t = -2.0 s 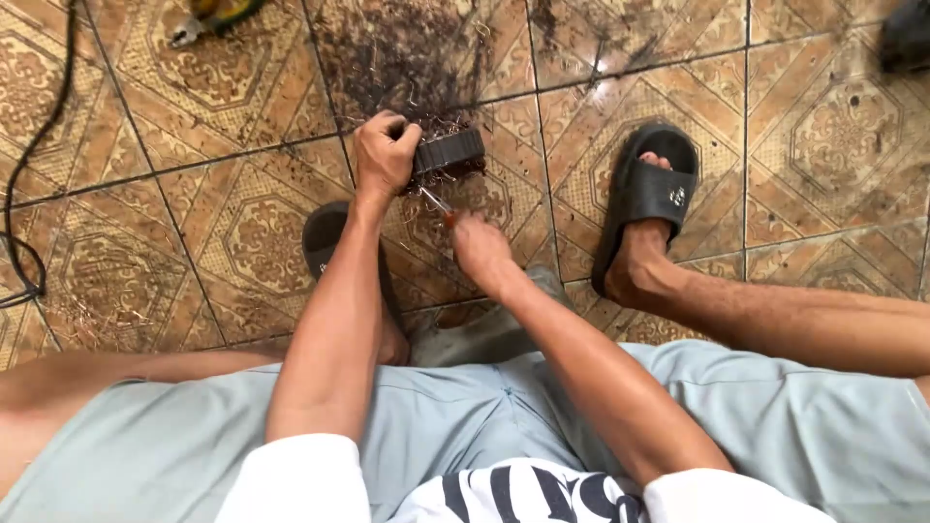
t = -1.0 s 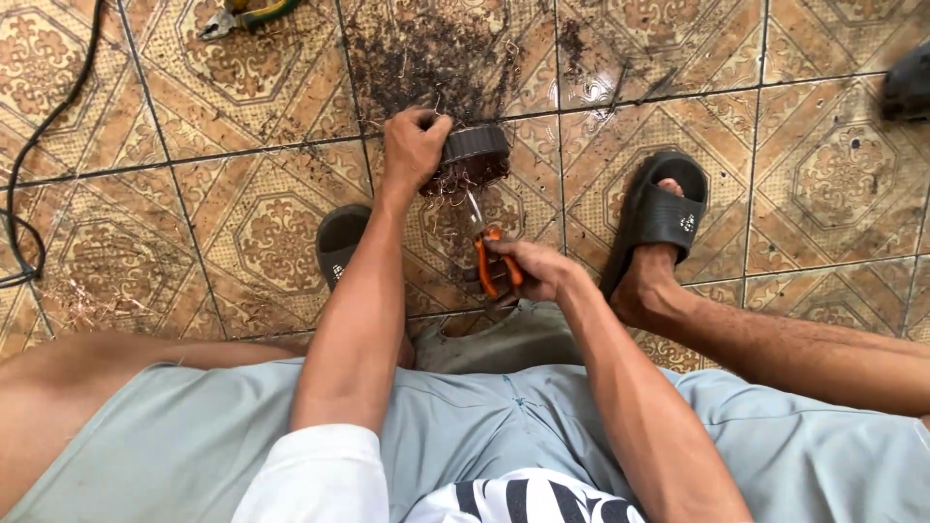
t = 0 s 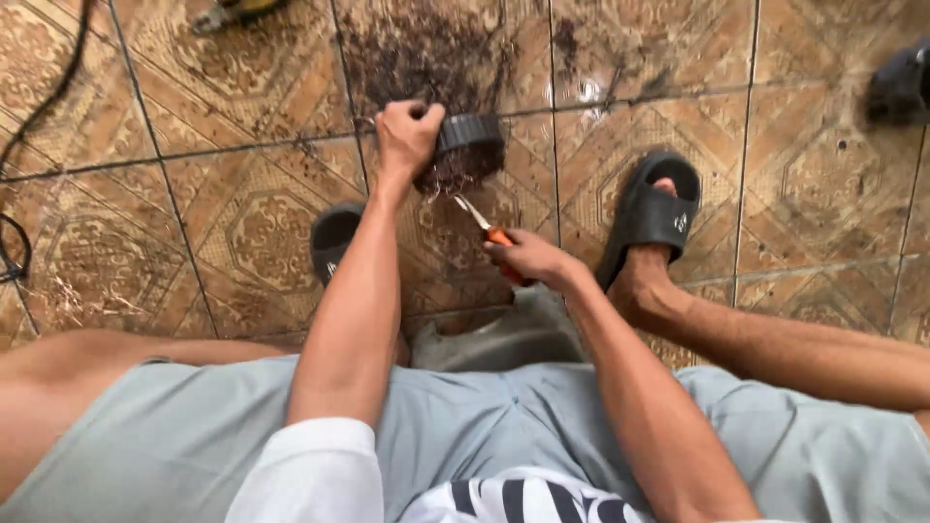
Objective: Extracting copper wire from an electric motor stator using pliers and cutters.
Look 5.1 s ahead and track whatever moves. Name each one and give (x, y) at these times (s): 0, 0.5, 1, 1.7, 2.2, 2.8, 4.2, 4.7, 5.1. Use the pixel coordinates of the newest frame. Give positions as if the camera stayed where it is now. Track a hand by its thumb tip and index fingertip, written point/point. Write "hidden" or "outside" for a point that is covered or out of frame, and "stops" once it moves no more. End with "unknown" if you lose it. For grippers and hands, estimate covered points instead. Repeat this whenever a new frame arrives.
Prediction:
dark round motor stator with copper windings: (464, 145) (464, 157) (475, 167) (471, 152) (472, 153) (471, 152) (464, 151) (452, 148) (452, 153)
orange-handled needle-nose pliers: (494, 235) (518, 220) (510, 215) (501, 216) (487, 223) (498, 210) (480, 205) (473, 210) (471, 214)
left hand: (433, 110)/(430, 134) (443, 124)/(440, 142) (466, 135)/(447, 146) (445, 128)/(440, 145) (446, 130)/(440, 147) (442, 128)/(436, 146) (425, 115)/(429, 132) (410, 121)/(415, 135) (413, 125)/(419, 134)
right hand: (491, 246)/(493, 255) (512, 229)/(515, 237) (528, 212)/(532, 220) (499, 216)/(504, 218) (477, 240)/(483, 239) (492, 220)/(495, 226) (469, 213)/(470, 224) (473, 230)/(484, 219) (470, 233)/(483, 220)

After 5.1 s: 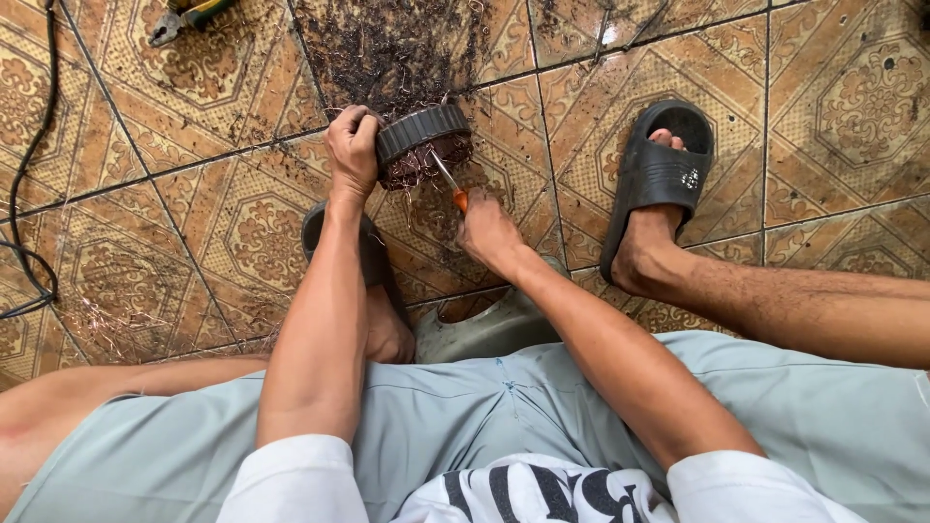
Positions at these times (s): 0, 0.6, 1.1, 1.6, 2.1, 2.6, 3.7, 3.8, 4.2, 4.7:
dark round motor stator with copper windings: (423, 142) (469, 125) (472, 128) (474, 133) (471, 132) (471, 138) stops
orange-handled needle-nose pliers: (459, 199) (469, 182) (472, 186) (480, 197) (486, 192) (477, 204) (477, 211) (478, 209) (476, 202) (474, 202)
left hand: (376, 120)/(386, 128) (489, 102)/(456, 117) (491, 109)/(462, 122) (481, 115)/(460, 129) (486, 114)/(464, 123) (476, 114)/(454, 124) (472, 114)/(454, 125) (472, 117)/(454, 129) (471, 117)/(450, 143) (463, 117)/(439, 114)
right hand: (461, 219)/(473, 203) (454, 191)/(466, 207) (468, 193)/(461, 221) (471, 217)/(465, 226) (477, 210)/(471, 221) (477, 216)/(482, 219) (463, 219)/(465, 235) (465, 223)/(471, 237) (471, 213)/(470, 215) (471, 211)/(469, 205)

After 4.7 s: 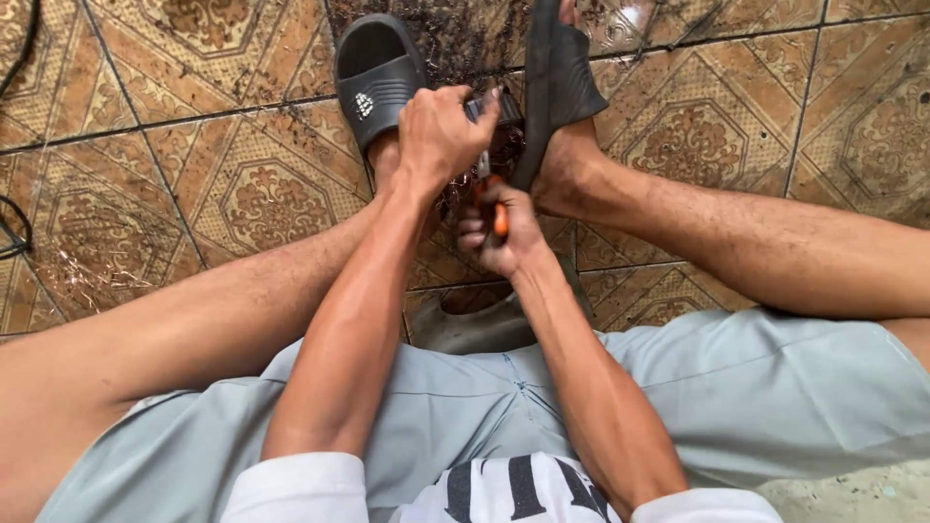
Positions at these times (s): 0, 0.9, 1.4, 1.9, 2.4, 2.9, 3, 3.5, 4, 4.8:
dark round motor stator with copper windings: (490, 116) (496, 117) (494, 118) (496, 114) (500, 128) (501, 138) (498, 142) (475, 155) (454, 106) (453, 84)
orange-handled needle-nose pliers: (488, 187) (482, 197) (481, 195) (479, 194) (522, 222) (523, 249) (524, 249) (524, 244) (514, 247) (510, 232)
left hand: (492, 94)/(463, 86) (498, 97)/(469, 90) (497, 96)/(466, 88) (497, 95)/(471, 101) (510, 99)/(487, 85) (521, 112)/(502, 93) (518, 124)/(494, 117) (500, 182)/(465, 161) (463, 109)/(452, 59) (480, 47)/(421, 54)
right hand: (485, 196)/(483, 190) (468, 218)/(477, 219) (470, 221)/(481, 206) (469, 221)/(480, 213) (516, 241)/(520, 247) (531, 276)/(534, 251) (532, 277)/(535, 257) (528, 268)/(538, 241) (519, 269)/(530, 243) (512, 259)/(520, 230)

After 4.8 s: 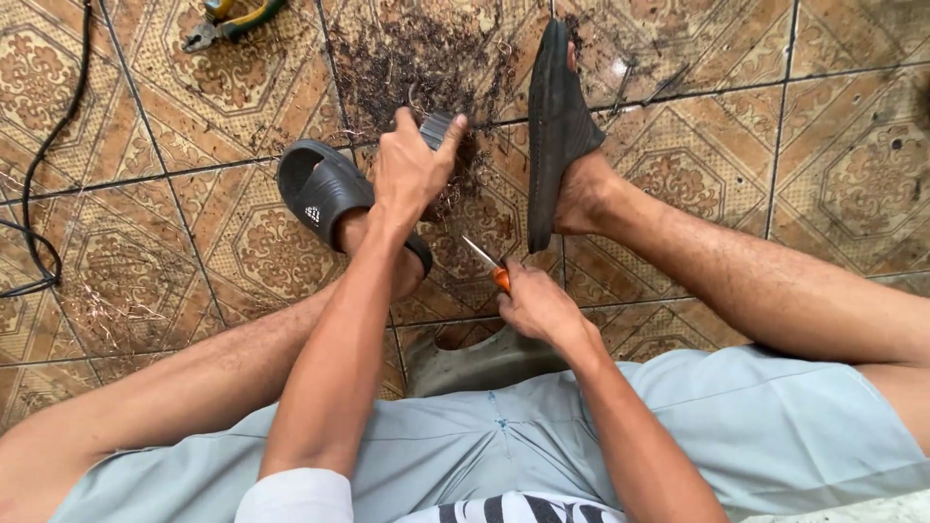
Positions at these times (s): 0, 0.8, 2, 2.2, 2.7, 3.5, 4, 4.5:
dark round motor stator with copper windings: (440, 145) (461, 178) (467, 182) (468, 183) (478, 180) (482, 176) stops
orange-handled needle-nose pliers: (500, 275) (499, 279) (486, 274) (481, 271) (481, 263) (474, 258) (477, 259) (482, 253)
left hand: (462, 115)/(411, 118) (470, 146)/(456, 171) (481, 163)/(459, 185) (479, 163)/(462, 180) (481, 162)/(464, 180) (480, 160)/(467, 175) stops
right hand: (501, 301)/(511, 272) (501, 304)/(512, 282) (482, 281)/(495, 267) (475, 279)/(475, 275) (464, 266)/(473, 265) (468, 280)/(478, 271) (463, 257)/(475, 260) (468, 256)/(475, 252)

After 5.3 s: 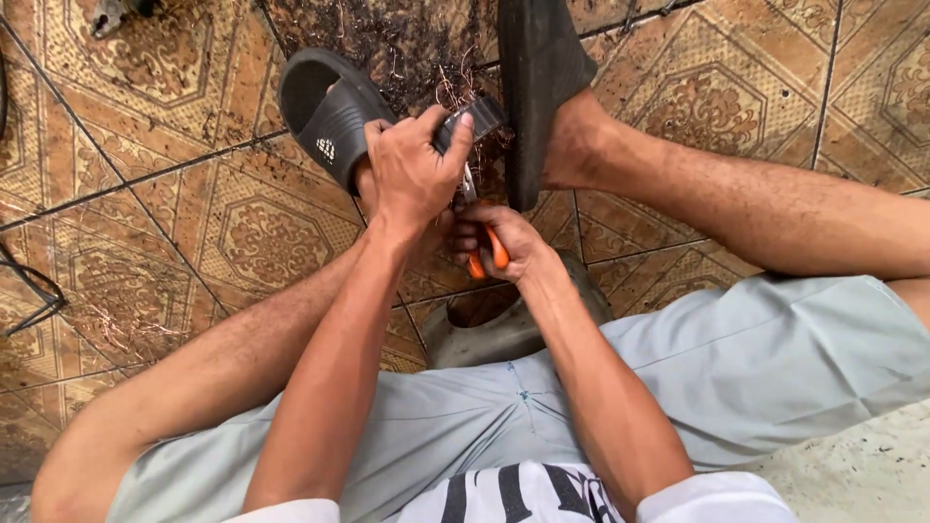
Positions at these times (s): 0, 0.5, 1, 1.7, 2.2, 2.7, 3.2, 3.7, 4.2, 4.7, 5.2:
orange-handled needle-nose pliers: (477, 216) (474, 219) (494, 231) (494, 225) (481, 214) (493, 213) (498, 206) (508, 182) (496, 177) (503, 177) (495, 180)
left hand: (465, 117)/(452, 133) (464, 118)/(449, 134) (461, 118)/(443, 108) (469, 92)/(449, 79) (473, 96)/(453, 84) (473, 95)/(448, 78) (475, 98)/(456, 89) (470, 98)/(459, 88) (468, 93)/(456, 88) (470, 97)/(457, 85) (476, 97)/(456, 79)
right hand: (457, 212)/(463, 210) (466, 239)/(480, 215) (488, 233)/(482, 226) (494, 237)/(494, 237) (469, 221)/(465, 215) (484, 229)/(485, 223) (499, 212)/(489, 213) (501, 186)/(499, 163) (495, 188)/(521, 194) (491, 184)/(502, 190) (490, 175)/(485, 185)

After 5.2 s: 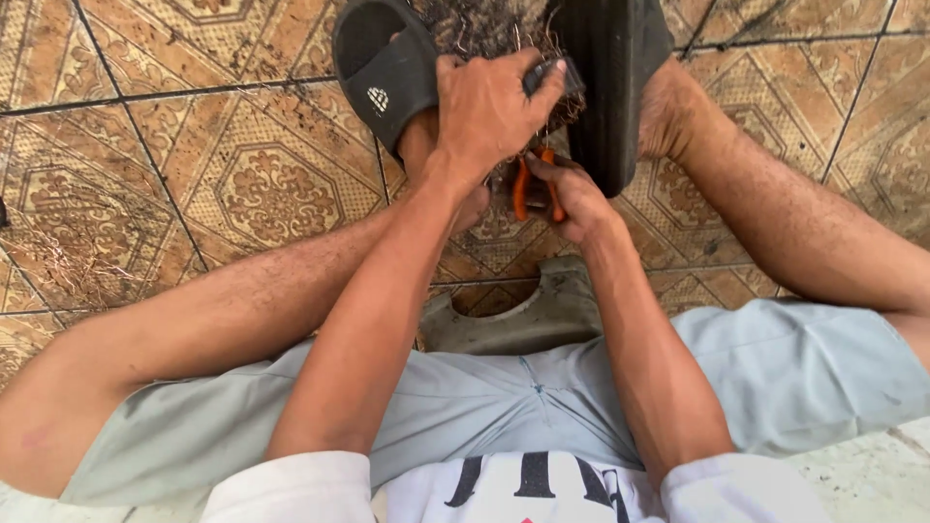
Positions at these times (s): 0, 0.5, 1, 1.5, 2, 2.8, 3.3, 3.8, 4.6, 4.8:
dark round motor stator with copper windings: (549, 90) (552, 89) (547, 95) (545, 100) (534, 103) (534, 97) (532, 102) (534, 101) (520, 115) (519, 114)
orange-handled needle-nose pliers: (535, 164) (534, 168) (532, 163) (504, 193) (538, 207) (536, 192) (529, 196) (531, 200) stops
left hand: (560, 71)/(533, 50) (563, 70)/(536, 53) (559, 74)/(531, 97) (553, 74)/(532, 62) (549, 76)/(520, 52) (540, 67)/(520, 64) (539, 71)/(520, 74) (539, 73)/(522, 81) (528, 77)/(511, 96) (529, 85)/(511, 94)
right hand: (532, 158)/(523, 168) (531, 155)/(516, 163) (529, 180)/(546, 181) (483, 202)/(478, 201) (522, 214)/(526, 226) (526, 196)/(524, 215) (520, 200)/(517, 219) (518, 205)/(515, 225) (529, 219)/(525, 229) (532, 227)/(528, 235)

